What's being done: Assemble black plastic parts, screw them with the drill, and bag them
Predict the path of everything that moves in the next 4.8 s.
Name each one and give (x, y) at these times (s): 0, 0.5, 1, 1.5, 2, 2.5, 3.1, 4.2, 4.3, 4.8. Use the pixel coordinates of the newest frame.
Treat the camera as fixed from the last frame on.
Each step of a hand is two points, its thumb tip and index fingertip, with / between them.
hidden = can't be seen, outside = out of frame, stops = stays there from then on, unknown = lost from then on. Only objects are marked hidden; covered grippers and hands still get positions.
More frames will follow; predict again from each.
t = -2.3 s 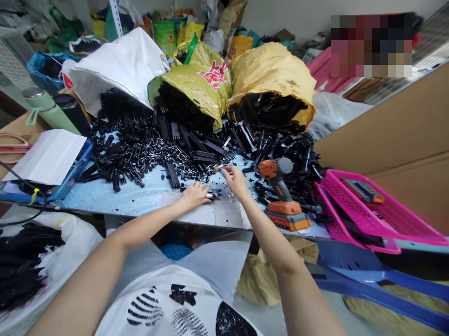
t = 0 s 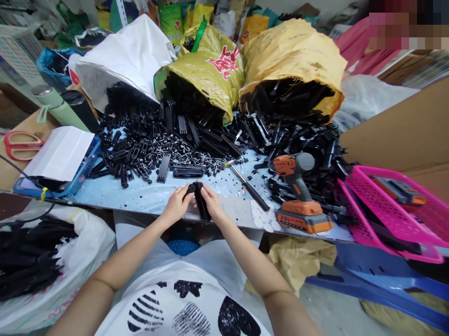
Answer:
black slotted plastic bar: (201, 202) (204, 200) (202, 192) (192, 188) (195, 201) (194, 202) (193, 203) (187, 202) (188, 202) (194, 199)
short black plastic lever: (189, 190) (190, 190) (192, 192) (184, 187) hidden hidden hidden hidden hidden (185, 207)
black plastic channel arm: hidden hidden hidden hidden (261, 125) (254, 137) (215, 220) (213, 210) (214, 210) (221, 208)
left hand: (191, 193)/(193, 185) (190, 191)/(191, 189) (193, 196)/(195, 186) (185, 191)/(184, 180) (189, 200)/(197, 196) (196, 200)/(197, 186) (209, 212)/(210, 195) (208, 216)/(200, 204) (209, 216)/(203, 202) (188, 156)/(189, 155)
right hand: (201, 189)/(196, 181) (203, 188)/(199, 180) (198, 195)/(194, 182) (192, 190)/(190, 176) (260, 137)/(262, 130) (234, 143)/(236, 144) (215, 223)/(219, 218) (214, 212)/(219, 208) (215, 212)/(221, 208) (219, 181)/(219, 178)

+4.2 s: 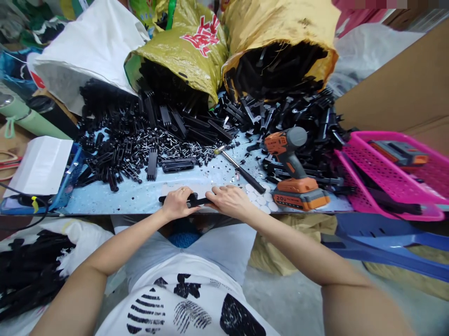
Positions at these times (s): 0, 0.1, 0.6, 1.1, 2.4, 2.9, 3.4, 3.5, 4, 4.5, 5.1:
black slotted plastic bar: (179, 198) (180, 198) (186, 193) (186, 193) (187, 197) (187, 201) (198, 283) (189, 256) (179, 176) (176, 174) (176, 174)
black plastic channel arm: (206, 202) (207, 201) (214, 198) (214, 198) (210, 201) (210, 207) (220, 292) (203, 263) hidden hidden hidden
black slotted plastic bar: hidden hidden hidden hidden hidden hidden hidden hidden (217, 132) (216, 138) (203, 197)
short black plastic lever: hidden hidden hidden hidden hidden hidden hidden hidden hidden (111, 159) (172, 192)
left hand: (201, 209)/(192, 197) (202, 209)/(196, 195) (174, 150)/(176, 148) (165, 189)/(168, 186) (201, 208)/(197, 193) (192, 205)/(183, 201) (186, 278)/(190, 245) (180, 269)/(191, 227) (192, 184)/(190, 166) (124, 153)/(119, 154) (172, 200)/(171, 200)
right hand: (206, 204)/(212, 199) (208, 203)/(214, 198) (209, 171)/(210, 167) (212, 169)/(209, 167) (209, 204)/(201, 193) (209, 211)/(222, 202) (161, 250)/(166, 238) (167, 221)/(162, 217) (215, 133)/(214, 131) (216, 131)/(218, 134) (204, 189)/(203, 181)

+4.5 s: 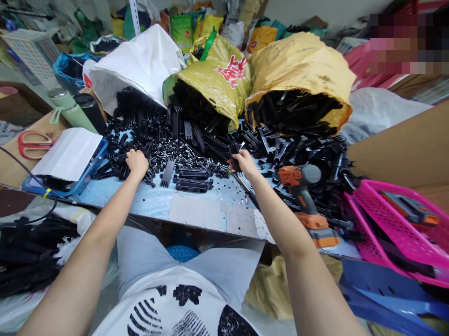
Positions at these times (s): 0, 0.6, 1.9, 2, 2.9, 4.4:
black slotted plastic bar: (234, 158) (212, 211) (207, 210) (210, 208) (199, 200) (187, 205)
short black plastic lever: (133, 157) (183, 201) (193, 202) (195, 202) (195, 201) (186, 218)
left hand: (145, 154)/(141, 154) (181, 208)/(180, 207) (198, 203)/(200, 194) (197, 204)/(200, 195) (193, 202)/(198, 190) (191, 210)/(193, 202)
right hand: (235, 152)/(237, 154) (215, 203)/(214, 195) (208, 199)/(202, 189) (206, 202)/(201, 189) (197, 206)/(198, 189) (233, 198)/(239, 189)

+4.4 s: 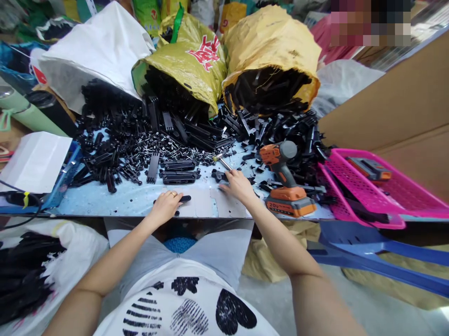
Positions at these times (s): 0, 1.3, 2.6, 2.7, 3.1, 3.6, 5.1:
black slotted plastic bar: (175, 199) (166, 201) (182, 196) stops
short black plastic lever: (175, 212) hidden (176, 205) (176, 205) (176, 205) (175, 202) hidden
black plastic channel arm: (220, 176) (197, 202) (211, 205) stops
left hand: (180, 203)/(182, 195) (186, 210)/(180, 199) (154, 194)/(162, 194) (156, 193)/(162, 195) (166, 191)/(169, 193) (164, 192)/(171, 188) (174, 206)/(171, 208)
right hand: (220, 184)/(224, 175) (193, 205)/(196, 200) (215, 167)/(213, 165) (213, 170)/(210, 169) (201, 191)/(202, 193) (199, 193)/(198, 196) (170, 199)/(163, 193)

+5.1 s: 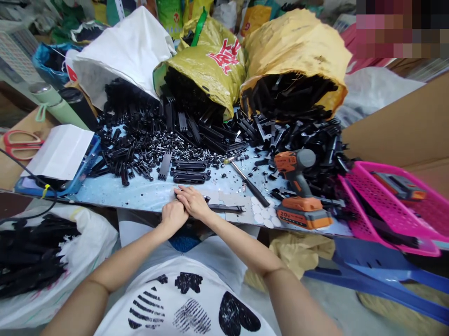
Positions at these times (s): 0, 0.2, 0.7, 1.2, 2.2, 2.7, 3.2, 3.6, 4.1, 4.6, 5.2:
black plastic folding assembly: (190, 166) (190, 166) (190, 166) (190, 166) (190, 166) (192, 158) (191, 154) stops
black slotted plastic bar: (189, 177) (189, 177) (189, 177) (189, 177) (188, 176) (190, 168) (188, 164) stops
black slotted plastic bar: (193, 198) (198, 199) (191, 203) (190, 203) (186, 199) (194, 182) (186, 174) stops
black plastic channel arm: (225, 207) (219, 207) (214, 214) (224, 207) hidden hidden hidden hidden hidden hidden hidden
black slotted plastic bar: hidden hidden hidden hidden hidden hidden (216, 139) (202, 185) (205, 199) (205, 201) (205, 190)
short black plastic lever: hidden hidden hidden hidden hidden hidden (121, 151) (137, 157) (189, 193) (193, 191) (195, 191)
left hand: (183, 205)/(180, 206) (193, 210)/(194, 198) (195, 198)/(186, 200) (195, 196)/(184, 199) (198, 220)/(201, 204) (192, 186)/(196, 175) (136, 150)/(128, 149) (143, 156)/(135, 155) (191, 198)/(192, 196) (194, 194)/(197, 186) (194, 195)/(198, 185)
right hand: (180, 197)/(174, 191) (204, 211)/(210, 192) (209, 215)/(220, 212) (199, 211)/(203, 200) (186, 188)/(184, 177) (185, 165)/(183, 153) (219, 142)/(219, 141) (197, 190)/(198, 183) (207, 207)/(207, 192) (204, 187)/(199, 179) (201, 197)/(197, 181)

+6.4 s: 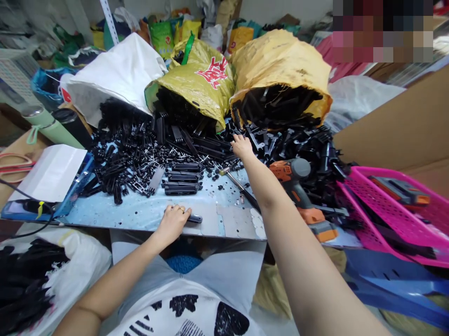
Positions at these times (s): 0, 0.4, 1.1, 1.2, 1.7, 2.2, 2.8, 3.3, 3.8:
black slotted plastic bar: (188, 217) (184, 214) (178, 214) (179, 215) (176, 216) (186, 213) stops
black plastic channel arm: hidden (246, 130) (212, 223) (213, 224) (212, 221) (217, 221) stops
left hand: (183, 216)/(192, 209) (183, 216)/(187, 208) (195, 219)/(196, 211) (200, 226)/(196, 212) (197, 230)/(193, 212) (213, 218)/(209, 205) (183, 196)/(187, 193) (168, 206)/(171, 211) (172, 209)/(178, 204)
right hand: (233, 145)/(230, 145) (240, 139)/(238, 134) (204, 229)/(209, 224) (203, 230)/(209, 224) (200, 226)/(207, 221) (207, 226)/(212, 222) (246, 186)/(246, 185) (210, 211)/(213, 212) (201, 217)/(207, 217)

